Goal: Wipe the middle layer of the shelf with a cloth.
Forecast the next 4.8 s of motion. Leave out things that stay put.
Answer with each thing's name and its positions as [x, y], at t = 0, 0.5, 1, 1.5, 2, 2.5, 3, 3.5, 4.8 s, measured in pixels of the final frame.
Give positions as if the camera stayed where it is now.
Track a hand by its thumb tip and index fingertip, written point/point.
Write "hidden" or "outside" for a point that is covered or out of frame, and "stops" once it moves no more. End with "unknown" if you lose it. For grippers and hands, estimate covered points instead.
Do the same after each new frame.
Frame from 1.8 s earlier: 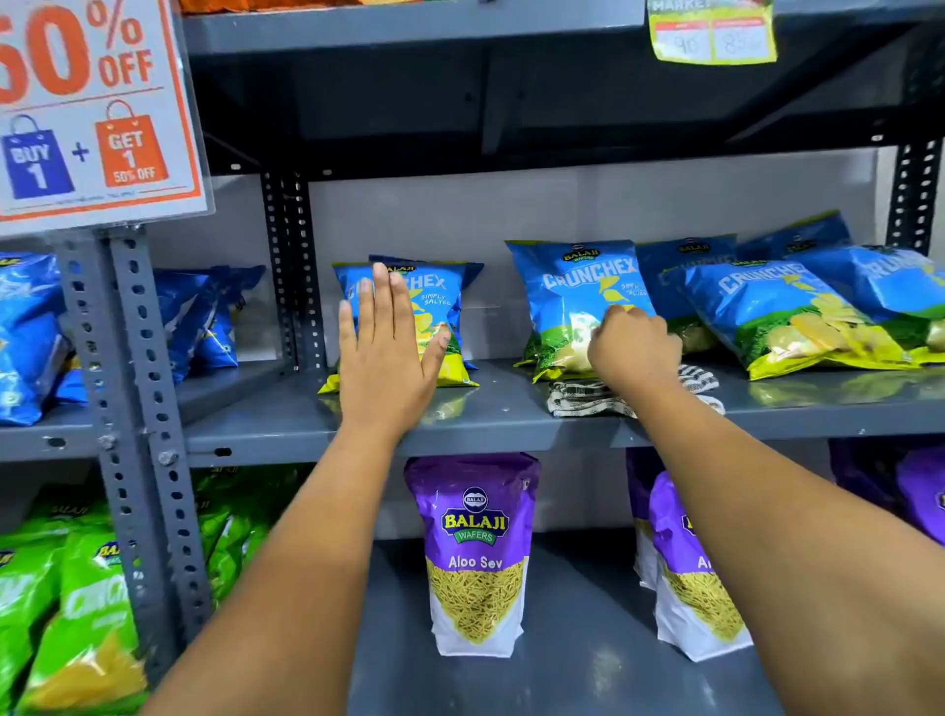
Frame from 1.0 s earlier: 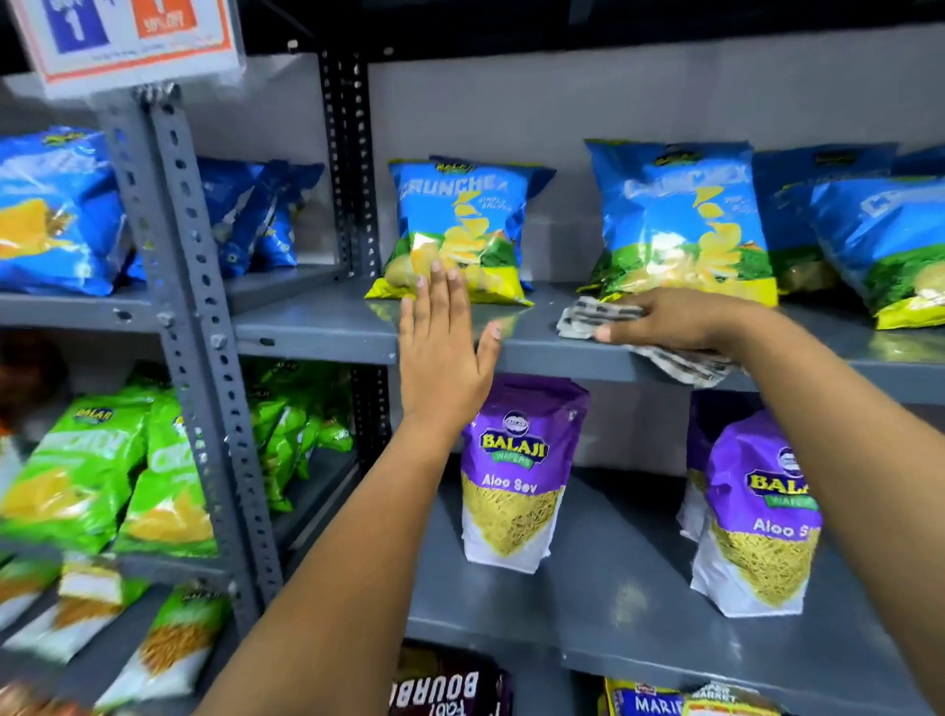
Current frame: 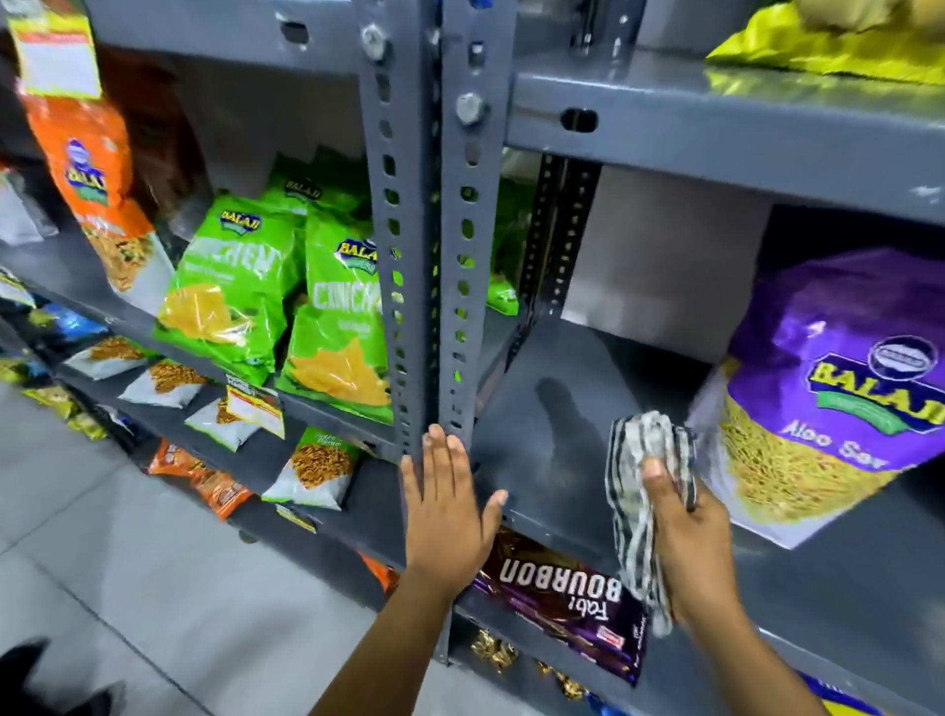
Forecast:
black and white checked cloth: [647, 502] [619, 400] [621, 379] [553, 456] [579, 470] [575, 490] [574, 494] [746, 604] outside
left hand: [498, 482]/[446, 426] [481, 399]/[412, 358] [480, 397]/[413, 358] [476, 399]/[407, 359] [480, 402]/[411, 359] [481, 403]/[414, 357] [505, 442]/[440, 401] [614, 516]/[565, 459] [698, 513]/[660, 460]
right hand: [642, 458]/[629, 460] [608, 362]/[615, 381] [586, 349]/[601, 371] [521, 457]/[507, 429] [550, 486]/[529, 455] [559, 516]/[522, 489] [538, 509]/[515, 473] [712, 623]/[672, 567] outside/[941, 433]

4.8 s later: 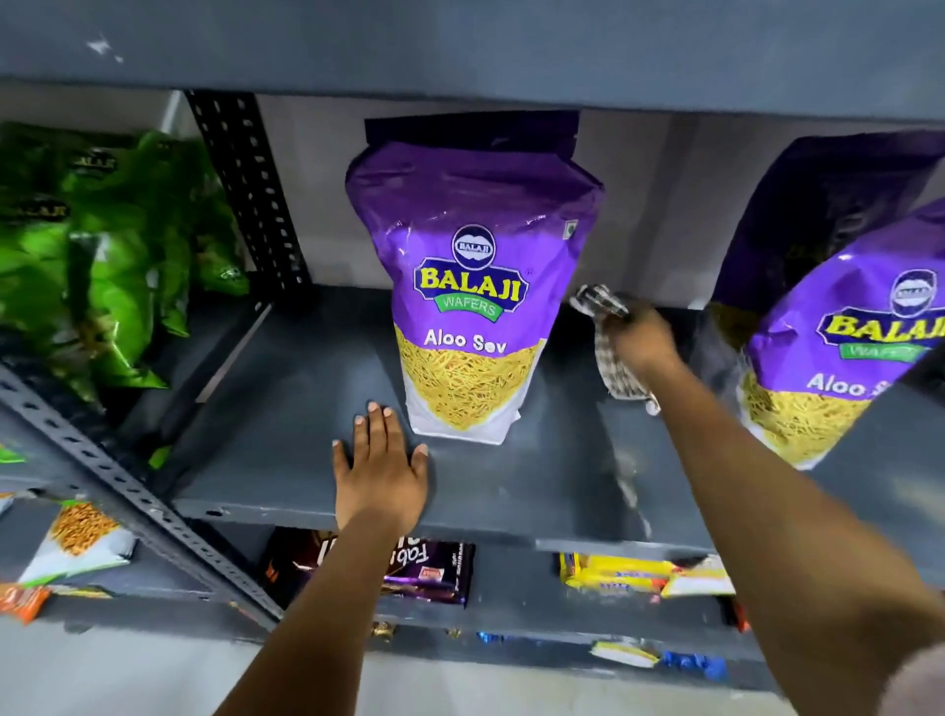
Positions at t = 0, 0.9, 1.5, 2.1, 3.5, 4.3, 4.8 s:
black and white checked cloth: [616, 345] [608, 448] [602, 377] [611, 422] [621, 511] [923, 561] [944, 501]
left hand: [417, 440]/[382, 402] [418, 441]/[384, 403] [418, 441]/[386, 403] [417, 440]/[388, 403] [415, 447]/[387, 411] [700, 487]/[636, 452] [693, 470]/[647, 426]
right hand: [599, 313]/[588, 306] [597, 477]/[571, 446] [579, 393]/[585, 362] [623, 441]/[637, 417] [597, 502]/[609, 455] [903, 565]/[879, 520] [924, 479]/[900, 448]

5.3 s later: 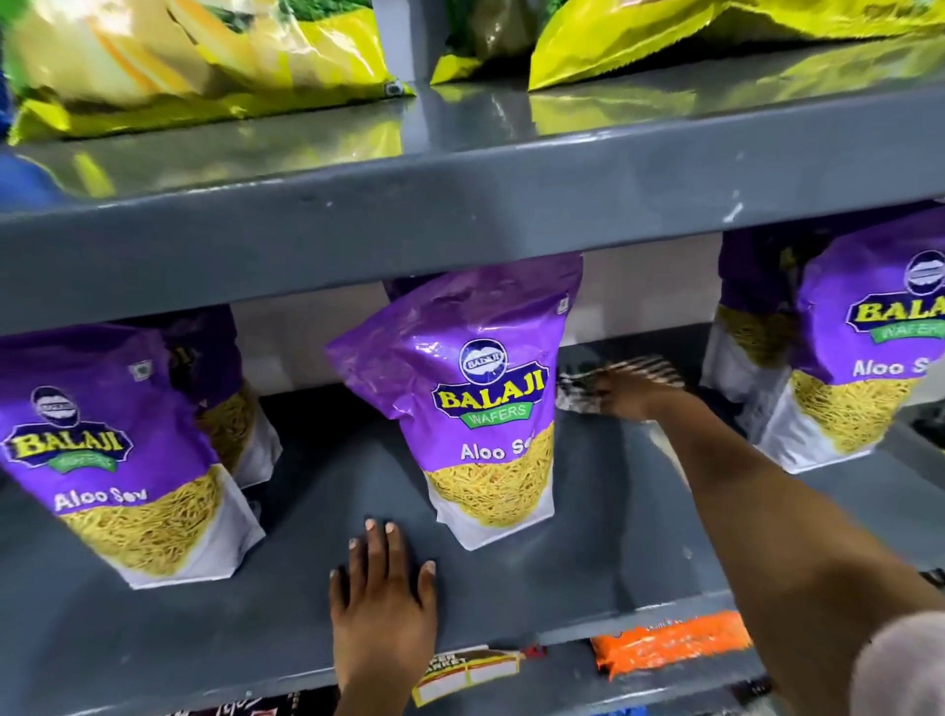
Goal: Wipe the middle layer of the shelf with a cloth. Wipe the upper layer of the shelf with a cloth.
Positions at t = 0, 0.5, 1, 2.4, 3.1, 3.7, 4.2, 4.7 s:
black and white checked cloth: [617, 385] [644, 431] [813, 568] [718, 612] [210, 684] outside hidden outside
left hand: [429, 554]/[403, 578] [427, 552]/[397, 568] [424, 559]/[388, 516] [423, 571]/[390, 522] outside/[3, 666] outside/[3, 715] outside/[1, 634] unknown
right hand: [587, 406]/[577, 378] [641, 456]/[620, 429] [853, 568]/[788, 560] [658, 584]/[682, 526] [168, 702]/[163, 613] outside unknown

